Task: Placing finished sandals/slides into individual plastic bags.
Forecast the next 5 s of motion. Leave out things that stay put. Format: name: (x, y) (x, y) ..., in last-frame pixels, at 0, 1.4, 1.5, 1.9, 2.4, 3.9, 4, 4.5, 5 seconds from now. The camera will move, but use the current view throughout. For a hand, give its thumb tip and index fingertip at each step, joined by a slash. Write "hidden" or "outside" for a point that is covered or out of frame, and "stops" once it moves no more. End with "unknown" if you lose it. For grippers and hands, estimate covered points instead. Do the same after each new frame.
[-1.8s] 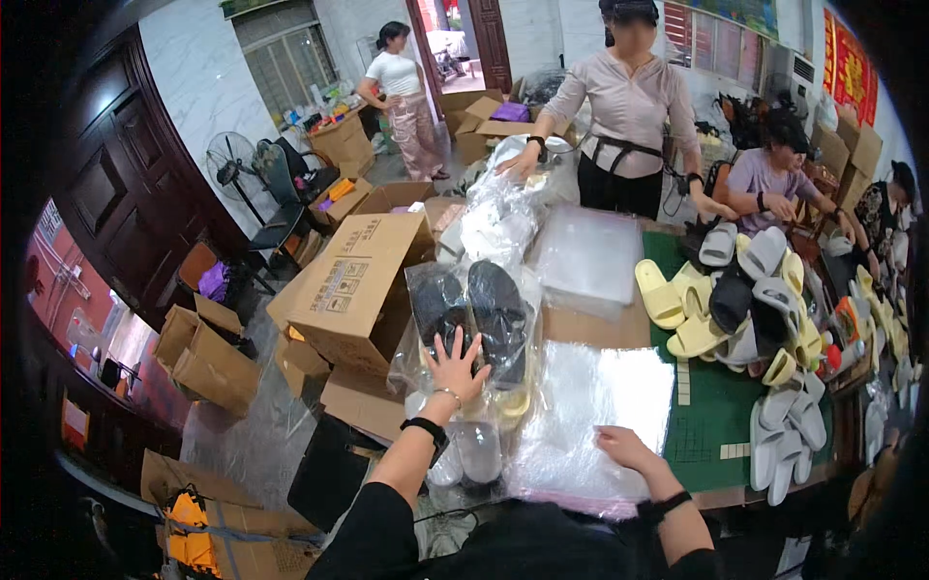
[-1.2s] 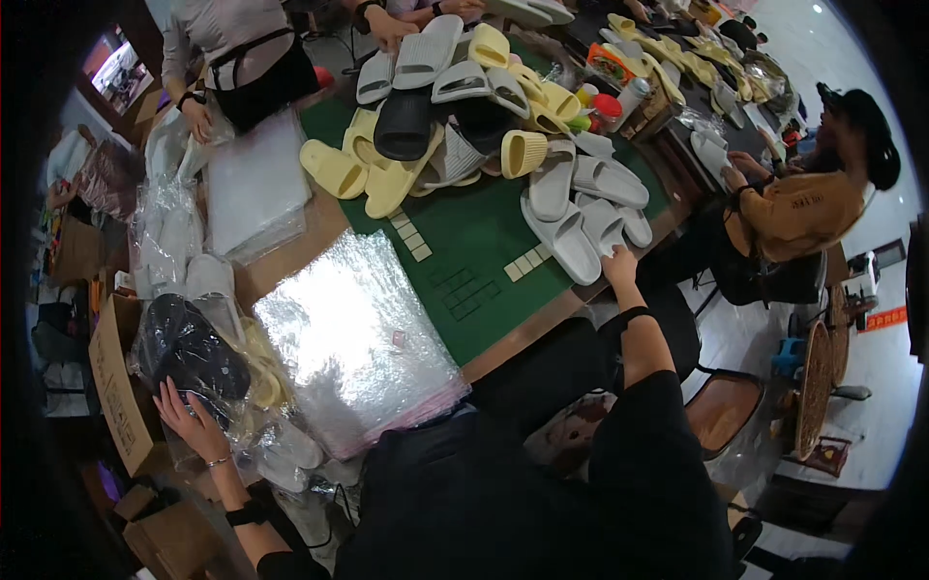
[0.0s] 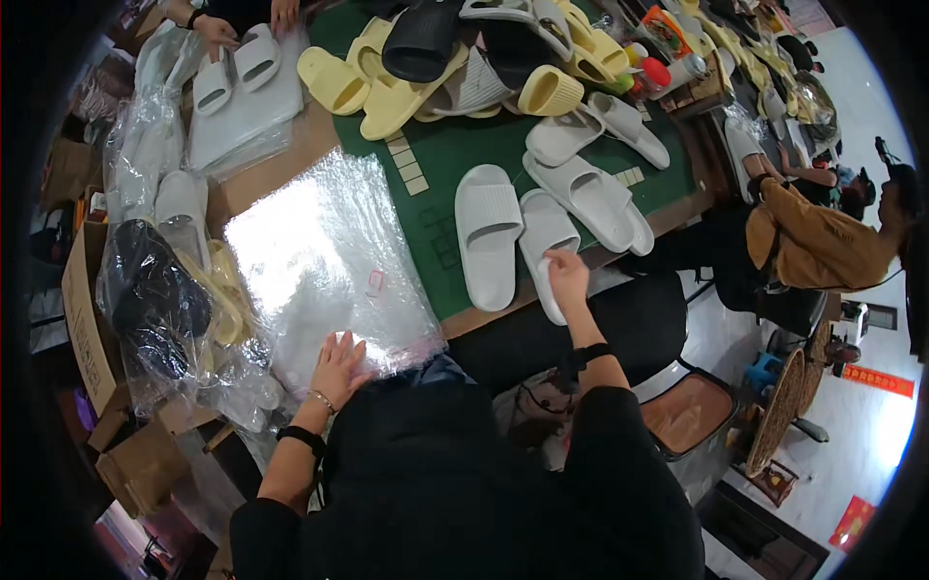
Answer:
pair of white slides: (518, 242) (484, 270) (471, 288) (479, 294) (428, 410) (437, 414) (436, 414) (439, 406) (448, 378)
left hand: (364, 377)/(362, 343) (334, 375)/(333, 353) (333, 370)/(333, 351) (336, 354)/(339, 328) (370, 321)/(374, 291) (363, 321)/(355, 290) (355, 315)/(350, 288) (344, 303)/(348, 291) (376, 355)/(377, 308)
right hand: (547, 263)/(550, 258) (476, 268)/(483, 252) (468, 294)/(479, 278) (501, 289)/(514, 271) (462, 399)/(456, 377) (468, 396)/(464, 373) (468, 397)/(463, 375) (466, 383)/(463, 361) (464, 378)/(463, 363)

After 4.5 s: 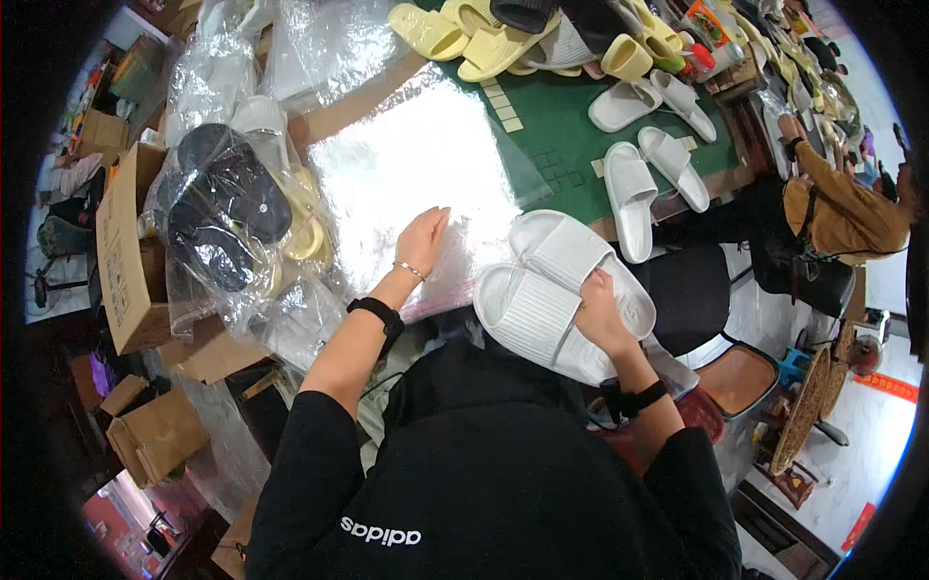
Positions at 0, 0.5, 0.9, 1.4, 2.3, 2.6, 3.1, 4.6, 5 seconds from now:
pair of white slides: (563, 296) (551, 288) (549, 289) (553, 247) (525, 207) (479, 186) (368, 170) (201, 220) (220, 220)
clear plastic bag: (428, 188) (430, 184) (419, 176) (408, 183) (471, 185) (468, 191) (371, 204) (209, 232) (227, 234)
pair of white slides: (652, 184) (652, 184) (652, 184) (652, 184) (652, 184) (652, 184) (652, 184) (620, 179) (629, 185)
left hand: (443, 219)/(445, 210) (463, 284)/(470, 233) (451, 245)/(456, 222) (433, 188)/(439, 168) (521, 257)/(533, 217) (540, 299)/(559, 255) (515, 371)/(531, 308) (230, 254)/(207, 232) (251, 265)/(229, 246)
right hand: (568, 297)/(566, 274) (556, 303)/(555, 289) (542, 291)/(541, 276) (557, 260)/(551, 235) (496, 220)/(503, 202) (465, 197)/(476, 180) (373, 189)/(379, 175) (616, 184)/(623, 178) (626, 186)/(646, 182)

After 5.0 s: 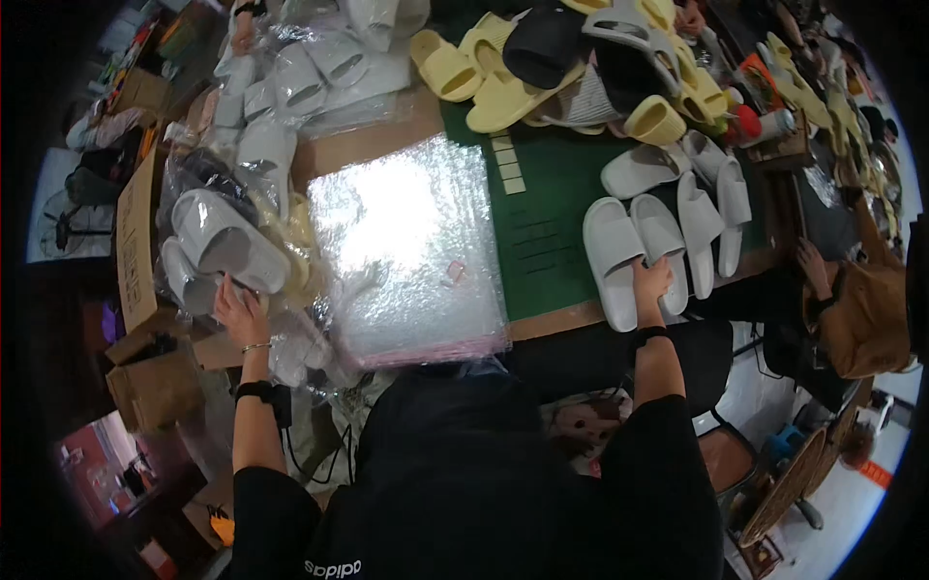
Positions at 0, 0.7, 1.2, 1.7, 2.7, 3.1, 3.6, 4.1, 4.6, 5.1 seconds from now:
pair of white slides: (218, 252) (270, 299) stops
clear plastic bag: (225, 264) (273, 304) stops
pair of white slides: (636, 258) (578, 288) (561, 351) (533, 394) (522, 369) (509, 364) (493, 342) (477, 340) (491, 342) (455, 274)
clear plastic bag: (409, 254) (409, 254) (421, 242) (421, 239) (399, 238) (394, 239) (393, 257) (388, 266) (418, 275) (463, 274)
left hand: (245, 292)/(226, 274) (386, 355)/(390, 309) (449, 309)/(454, 284) (459, 295)/(464, 276) (440, 296)/(451, 280) (444, 314)/(452, 279) (479, 337)/(488, 299) (467, 330)/(476, 291) (476, 337)/(486, 302) (520, 394)/(534, 354)
right hand: (633, 259)/(657, 256) (585, 294)/(602, 281) (563, 363)/(576, 340) (542, 408)/(550, 386) (515, 374)/(525, 361) (496, 365)/(506, 351) (497, 344)/(506, 322) (491, 350)/(495, 333) (499, 351)/(499, 328) (455, 272)/(466, 259)

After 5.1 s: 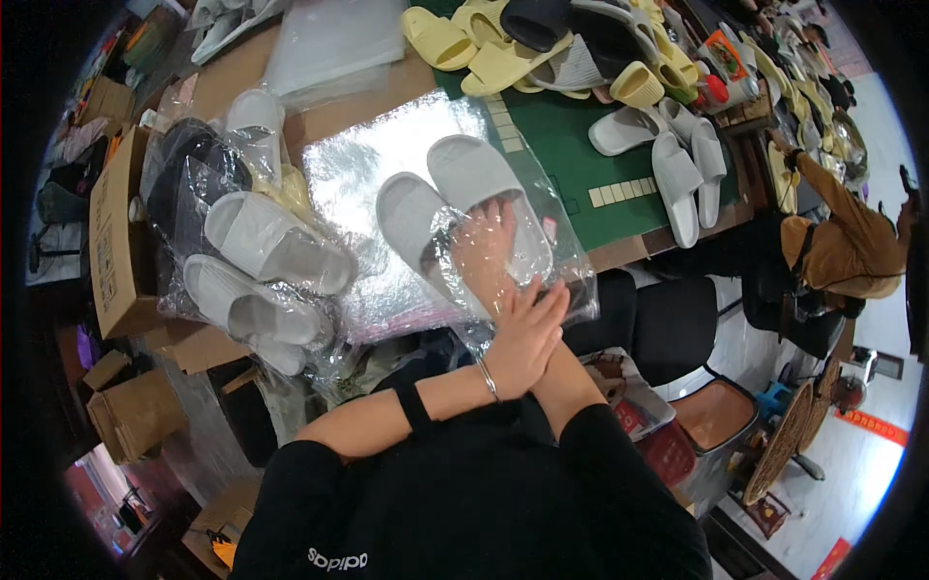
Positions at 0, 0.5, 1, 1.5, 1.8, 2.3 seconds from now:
pair of white slides: (464, 225) (447, 179) (430, 182) (473, 164) (407, 141) (271, 229)
clear plastic bag: (472, 225) (454, 201) (437, 198) (479, 174) (414, 159) (279, 235)
left hand: (554, 330)/(561, 287) (473, 293)/(450, 256) (418, 227)/(386, 235) (462, 194)/(438, 186) (387, 269)/(357, 247) (305, 323)/(294, 328)
right hand: (460, 228)/(469, 215) (437, 175)/(454, 168) (547, 228)/(543, 239) (528, 182)/(523, 173) (451, 179)/(440, 173) (325, 219)/(325, 209)

